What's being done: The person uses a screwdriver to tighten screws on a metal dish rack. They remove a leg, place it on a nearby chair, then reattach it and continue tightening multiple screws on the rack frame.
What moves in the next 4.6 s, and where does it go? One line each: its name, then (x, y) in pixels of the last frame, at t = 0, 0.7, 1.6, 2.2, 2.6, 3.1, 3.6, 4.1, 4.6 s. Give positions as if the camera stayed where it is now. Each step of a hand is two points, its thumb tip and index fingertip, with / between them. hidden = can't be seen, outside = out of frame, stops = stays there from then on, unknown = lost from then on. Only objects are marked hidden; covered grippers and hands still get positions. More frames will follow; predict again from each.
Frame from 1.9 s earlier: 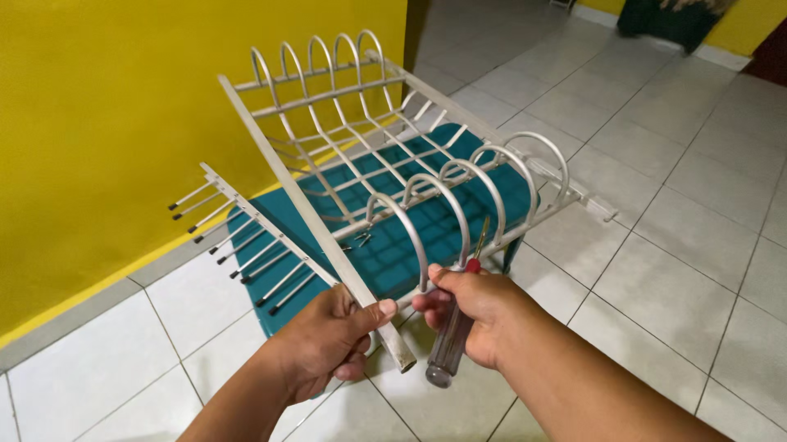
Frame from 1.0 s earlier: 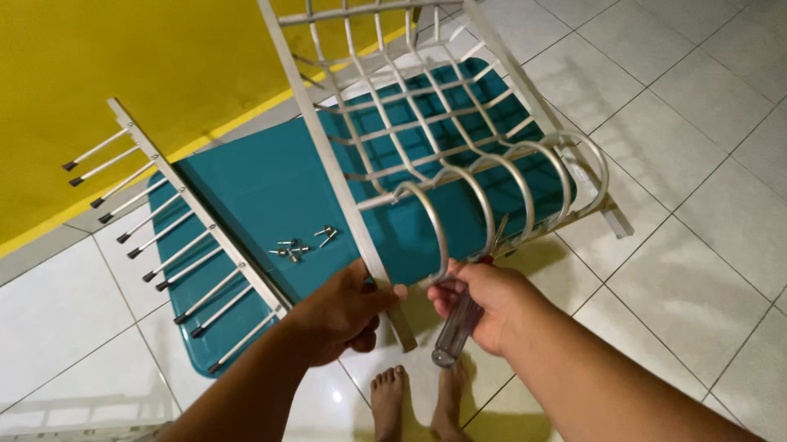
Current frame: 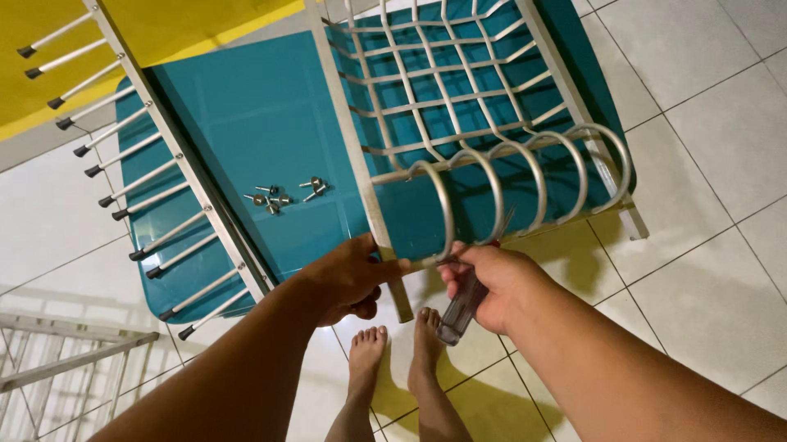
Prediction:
white wire dish rack basket: (455, 104) (438, 129) (398, 120) (398, 120) (398, 120) (398, 120) (398, 120) (398, 120) hidden
screwdriver with clear handle and red collar: (471, 291) (467, 305) (370, 247) (361, 249) (347, 267) (260, 330) outside outside outside
small bunch of metal screws: hidden hidden (288, 226) (285, 220) (272, 203) stops
left hand: (407, 261)/(397, 268) (377, 266)/(373, 275) (292, 219)/(289, 211) (264, 205)/(283, 214) (242, 211)/(264, 213) (198, 237)/(228, 246) outside outside outside
right hand: (461, 248)/(457, 250) (445, 270)/(445, 272) (341, 219)/(345, 222) (330, 234)/(334, 237) (319, 249)/(320, 250) (223, 326)/(217, 308) outside outside outside

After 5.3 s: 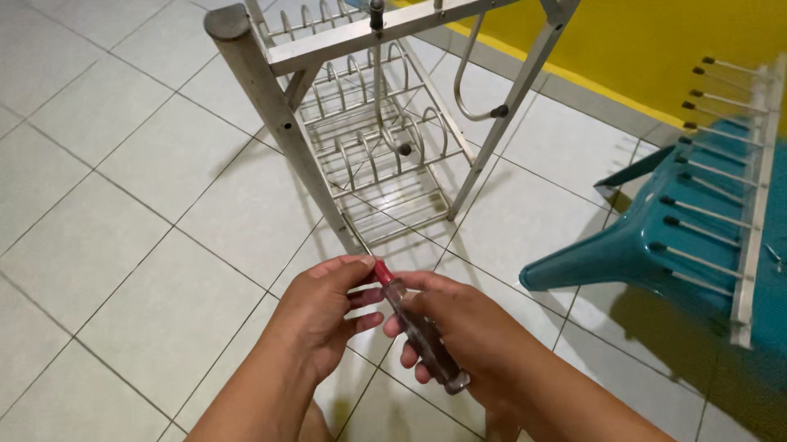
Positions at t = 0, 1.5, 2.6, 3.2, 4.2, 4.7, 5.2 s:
screwdriver with clear handle and red collar: (403, 304) (385, 282) (379, 281) (376, 283) (371, 275) (374, 289) (374, 283)
left hand: (367, 261)/(376, 269) (328, 229)/(338, 227) (320, 215)/(335, 222) (324, 213)/(340, 214) (324, 217)/(339, 218) (340, 229)/(336, 212) (344, 229)/(337, 212)
right hand: (414, 299)/(394, 283) (382, 272)/(380, 274) (375, 272)/(372, 276) (372, 272)/(372, 279) (364, 278)/(365, 273) (369, 276)/(363, 289) (379, 272)/(364, 277)

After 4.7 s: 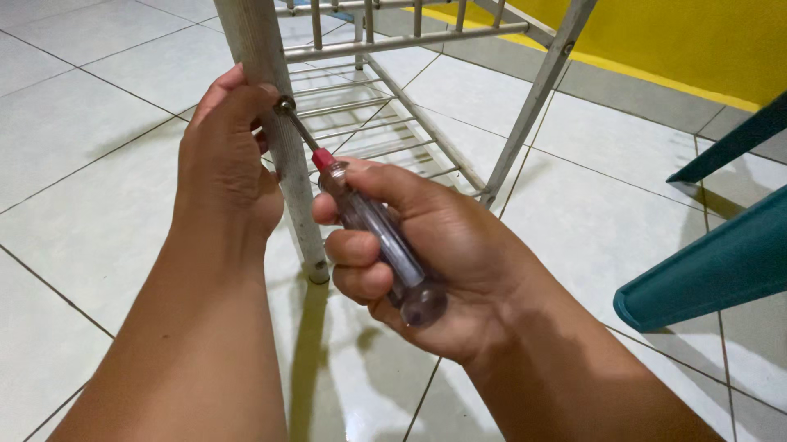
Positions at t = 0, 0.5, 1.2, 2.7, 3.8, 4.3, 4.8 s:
screwdriver with clear handle and red collar: (357, 211) (354, 221) (349, 223) (351, 239) (358, 231) (360, 231) (346, 234)
left hand: (267, 89)/(264, 64) (279, 101)/(265, 64) (264, 98)/(259, 64) (273, 101)/(266, 63) (259, 101)/(256, 63) (262, 102)/(256, 61) (267, 108)/(262, 65)
right hand: (343, 161)/(317, 205) (370, 182)/(327, 203) (353, 167)/(311, 204) (332, 211)/(353, 200) (358, 187)/(334, 196) (347, 188)/(324, 197) (333, 189)/(317, 186)

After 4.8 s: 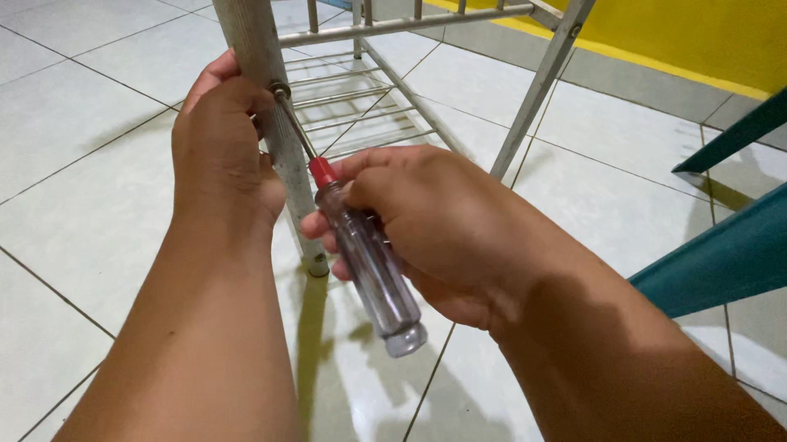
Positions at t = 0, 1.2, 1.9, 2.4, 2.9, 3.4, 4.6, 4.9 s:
screwdriver with clear handle and red collar: (348, 227) (367, 215) (355, 221) (357, 217) (369, 217) (376, 185) (371, 207) (368, 211)
left hand: (263, 96)/(258, 51) (268, 101)/(277, 98) (297, 127)/(321, 121) (292, 109)/(309, 101) (264, 109)/(289, 94) (302, 136)/(307, 132) (282, 105)/(307, 127) (273, 106)/(302, 108)
right hand: (333, 180)/(317, 178) (356, 199)/(340, 193) (317, 188)/(321, 204) (337, 184)/(338, 182) (344, 183)/(349, 161) (363, 126)/(340, 164) (353, 168)/(345, 186) (328, 200)/(346, 179)

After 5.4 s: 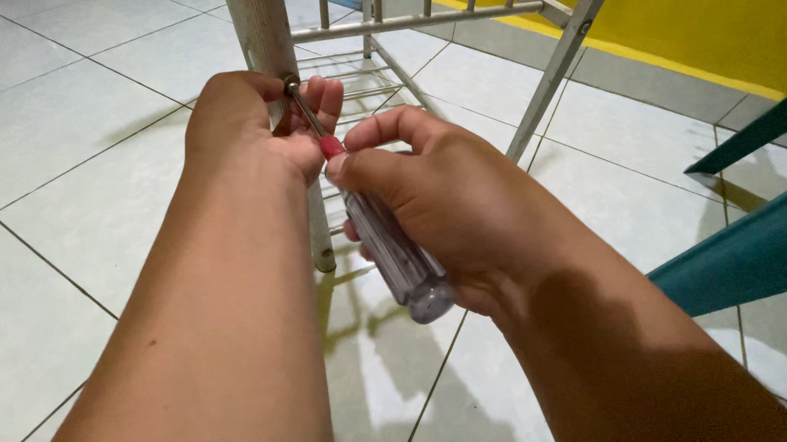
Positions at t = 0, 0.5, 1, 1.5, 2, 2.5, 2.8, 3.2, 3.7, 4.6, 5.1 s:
screwdriver with clear handle and red collar: (365, 209) (363, 208) (368, 204) (374, 214) (381, 224) (399, 242) (408, 279) (406, 320) (387, 337) (377, 322) (392, 324)
metal screw with washer: (291, 85) (289, 84) (288, 83) (290, 83) (300, 95) (305, 123) (316, 190) (321, 279) (321, 276) (321, 271) (328, 265)
left hand: (290, 96)/(331, 104) (287, 100)/(341, 104) (281, 99)/(325, 100) (276, 111)/(318, 116) (289, 97)/(319, 104) (277, 131)/(309, 119) (297, 183)/(314, 174) (322, 267)/(323, 256) (321, 273)/(325, 271) (323, 261)/(323, 237) (329, 253)/(324, 233)
right hand: (336, 164)/(344, 155) (371, 160)/(350, 185) (345, 141)/(328, 167) (350, 176)/(346, 181) (343, 196)/(351, 187) (383, 222)/(379, 220) (397, 264)/(391, 261) (399, 301)/(391, 305) (375, 329)/(373, 328) (369, 314)/(369, 320) (386, 320)/(386, 324)

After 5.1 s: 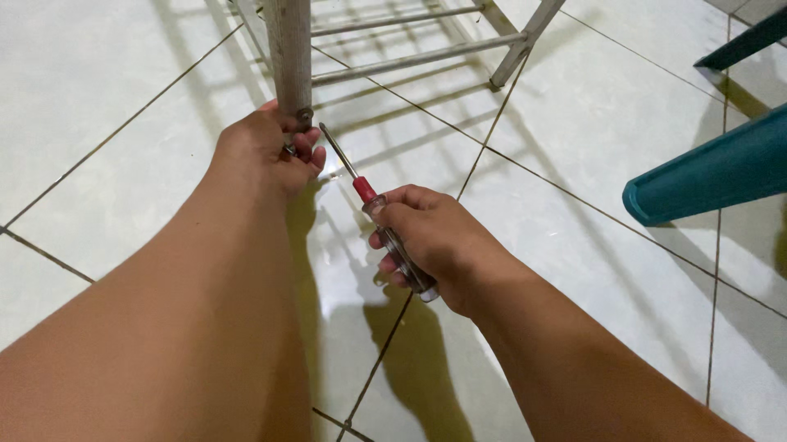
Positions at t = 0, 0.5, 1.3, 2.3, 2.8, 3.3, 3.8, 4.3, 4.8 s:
screwdriver with clear handle and red collar: (381, 219) (373, 230) (365, 231) (360, 226) (347, 235) (354, 234) (352, 229) (354, 234) (365, 225)
metal screw with washer: (290, 149) (290, 158) (290, 174) stops
metal screw with washer: (304, 117) (308, 143) stops
left hand: (291, 132)/(282, 106) (294, 146)/(289, 126) (292, 153)/(281, 131) (291, 155)/(282, 131) (291, 156)/(281, 133) (295, 155)/(288, 131) (290, 154)/(279, 133) stops
right hand: (376, 213)/(373, 219) (367, 224)/(365, 231) (362, 228)/(360, 235) (353, 239)/(369, 233) (333, 246)/(340, 260) (346, 258)/(371, 243) (336, 238)/(345, 254) (369, 231)/(352, 253) (358, 242)/(382, 234)

